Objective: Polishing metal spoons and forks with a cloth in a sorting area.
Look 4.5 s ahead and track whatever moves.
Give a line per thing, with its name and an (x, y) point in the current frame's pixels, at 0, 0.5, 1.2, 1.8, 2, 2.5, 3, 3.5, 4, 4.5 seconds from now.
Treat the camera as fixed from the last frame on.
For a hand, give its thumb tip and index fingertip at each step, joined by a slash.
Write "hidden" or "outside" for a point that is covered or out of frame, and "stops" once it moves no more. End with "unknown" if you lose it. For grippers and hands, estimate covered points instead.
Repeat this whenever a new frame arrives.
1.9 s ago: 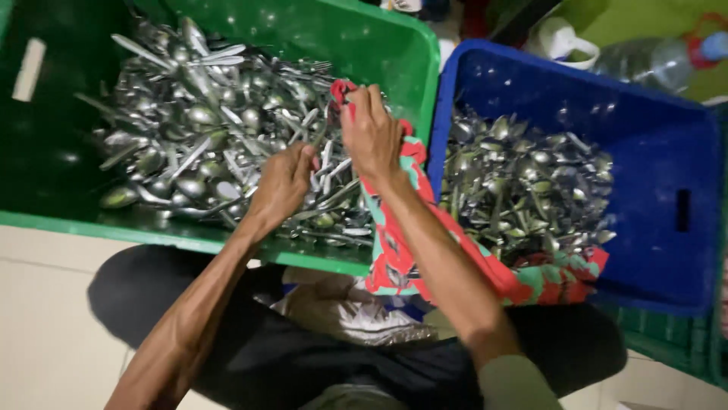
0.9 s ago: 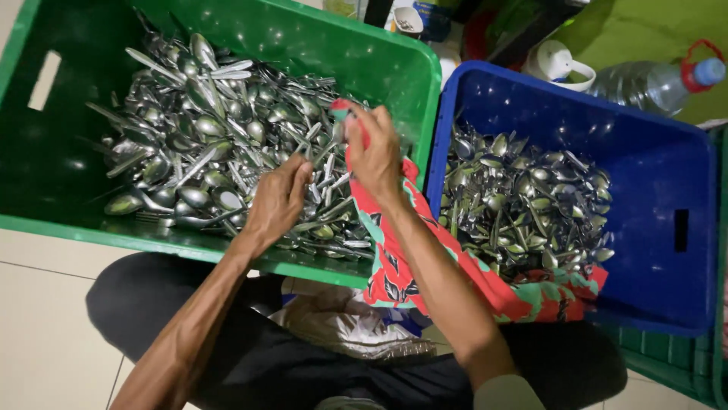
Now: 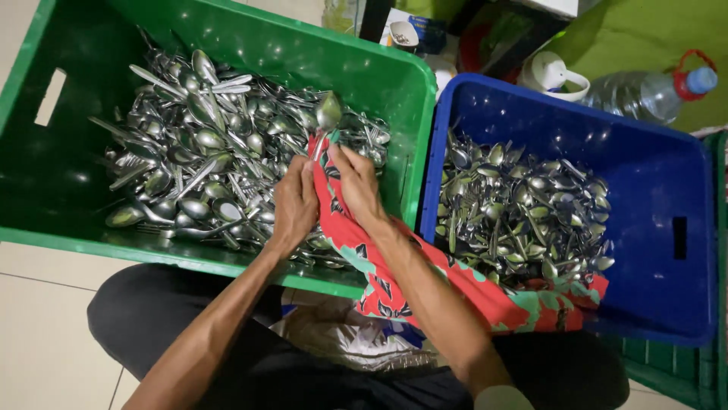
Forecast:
red floral cloth: (427, 264) (400, 270) (422, 268) (429, 275) (421, 273) (425, 268) (433, 270) (422, 272) (428, 260) (420, 264)
metal spoon: (321, 137) (323, 138) (355, 139) (270, 149) (245, 158) (347, 106) (305, 129) (173, 192) (313, 142) (294, 159)
left hand: (309, 165)/(319, 177) (308, 167)/(322, 178) (348, 194)/(346, 202) (253, 123)/(284, 140) (231, 115)/(269, 125) (332, 179)/(359, 191) (321, 189)/(316, 157) (238, 181)/(220, 180) (281, 157)/(294, 175) (285, 169)/(294, 167)
right hand: (333, 146)/(331, 149) (357, 143)/(354, 146) (357, 130)/(354, 128) (294, 183)/(294, 200) (294, 185)/(290, 200) (358, 146)/(344, 153) (338, 153)/(331, 155) (341, 157)/(331, 161) (319, 152)/(315, 136) (372, 125)/(371, 115)

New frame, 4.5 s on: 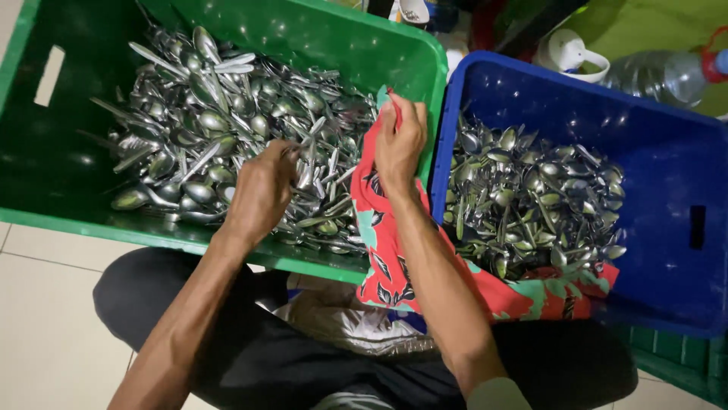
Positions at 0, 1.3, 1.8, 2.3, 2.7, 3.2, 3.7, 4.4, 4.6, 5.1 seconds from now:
red floral cloth: (427, 256) (432, 263) (435, 260) (433, 268) (407, 273) (415, 260) (424, 268) (429, 267) (438, 270) (453, 271)
metal spoon: (300, 146) (298, 143) (263, 106) (335, 108) (223, 97) (335, 131) (332, 139) (340, 147) (313, 143) (237, 121)
left hand: (291, 156)/(300, 154) (304, 141)/(293, 154) (281, 117)/(286, 129) (345, 146)/(345, 137) (241, 111)/(273, 113) (328, 155)/(337, 176) (325, 163)/(333, 168) (321, 169)/(323, 149) (311, 124)/(314, 109) (210, 107)/(245, 104)
right hand: (382, 112)/(381, 102) (320, 158)/(319, 151) (321, 162)/(312, 158) (355, 135)/(346, 132) (334, 159)/(322, 145) (344, 120)/(339, 117) (328, 142)/(322, 131) (333, 134)/(338, 152) (313, 160)/(312, 173) (288, 185)/(289, 180)

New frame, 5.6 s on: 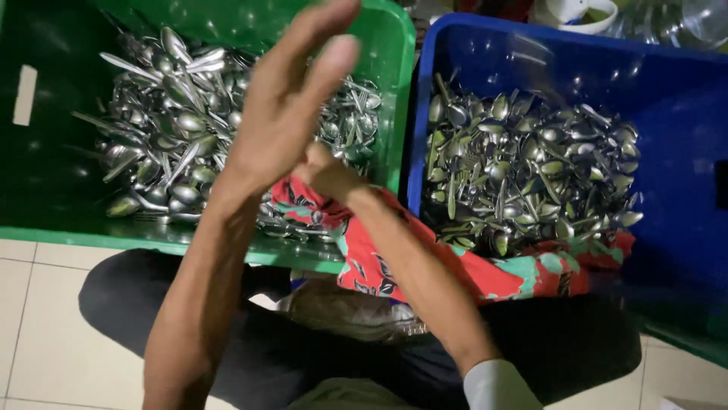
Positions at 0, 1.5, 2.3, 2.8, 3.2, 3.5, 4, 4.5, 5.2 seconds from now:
red floral cloth: (432, 256) (380, 233) (422, 219) (406, 223) (408, 222) (416, 228) (413, 238) (417, 236) (410, 235)
metal spoon: hidden hidden hidden hidden (289, 108) (275, 99) (295, 121) (297, 111) (290, 118)
left hand: (337, 56)/(346, 8) (300, 128)/(289, 113) (418, 267)/(395, 267) (344, 130)/(343, 124) (291, 114)/(285, 118) (272, 130)/(272, 128) (280, 138)/(295, 155) (283, 141)/(296, 152) (277, 143)/(291, 157)
right hand: (279, 162)/(271, 166) (304, 138)/(303, 114) (405, 59)/(401, 58) (396, 67)/(390, 83) (393, 70)/(387, 86) (360, 82)/(364, 63) (314, 98)/(315, 91) (316, 103)/(315, 95) (309, 103)/(301, 83)

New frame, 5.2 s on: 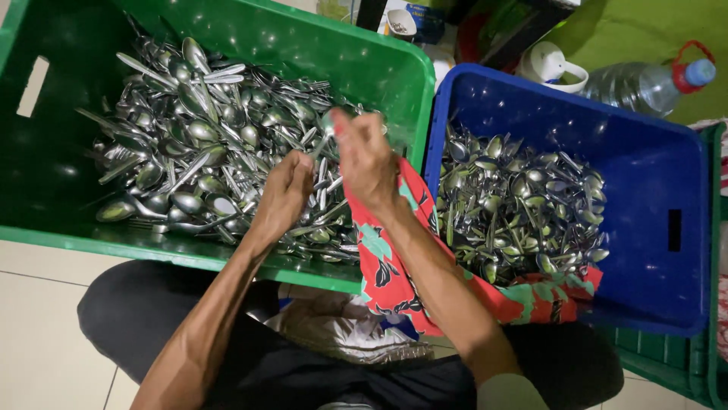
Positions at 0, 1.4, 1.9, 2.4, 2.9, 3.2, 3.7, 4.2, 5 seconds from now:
metal spoon: (321, 143) (332, 143) (339, 143) (340, 135) (354, 149) (344, 137) (328, 146) (305, 166) (378, 96)
left hand: (305, 165)/(316, 179) (315, 166)/(320, 178) (316, 169)/(320, 193) (313, 167)/(320, 181) (325, 184)/(327, 173) (310, 174)/(325, 186) (301, 162)/(309, 174) (275, 162)/(272, 171) (370, 201)/(349, 203)
right hand: (341, 132)/(337, 114) (366, 115)/(370, 102) (369, 120)/(369, 104) (341, 136)/(333, 122) (377, 128)/(375, 125) (389, 117)/(392, 111) (331, 144)/(329, 128) (337, 161)/(339, 142) (366, 133)/(362, 141)

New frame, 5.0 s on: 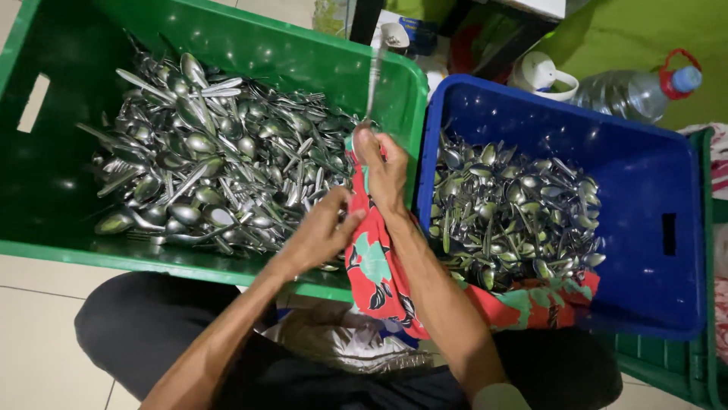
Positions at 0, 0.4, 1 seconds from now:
metal spoon: (371, 100) (311, 128) (336, 145)
left hand: (365, 203)/(344, 205) (306, 152)/(325, 145) (317, 179)/(323, 195)
right hand: (360, 136)/(357, 144) (326, 163)/(318, 168) (338, 144)/(332, 138)

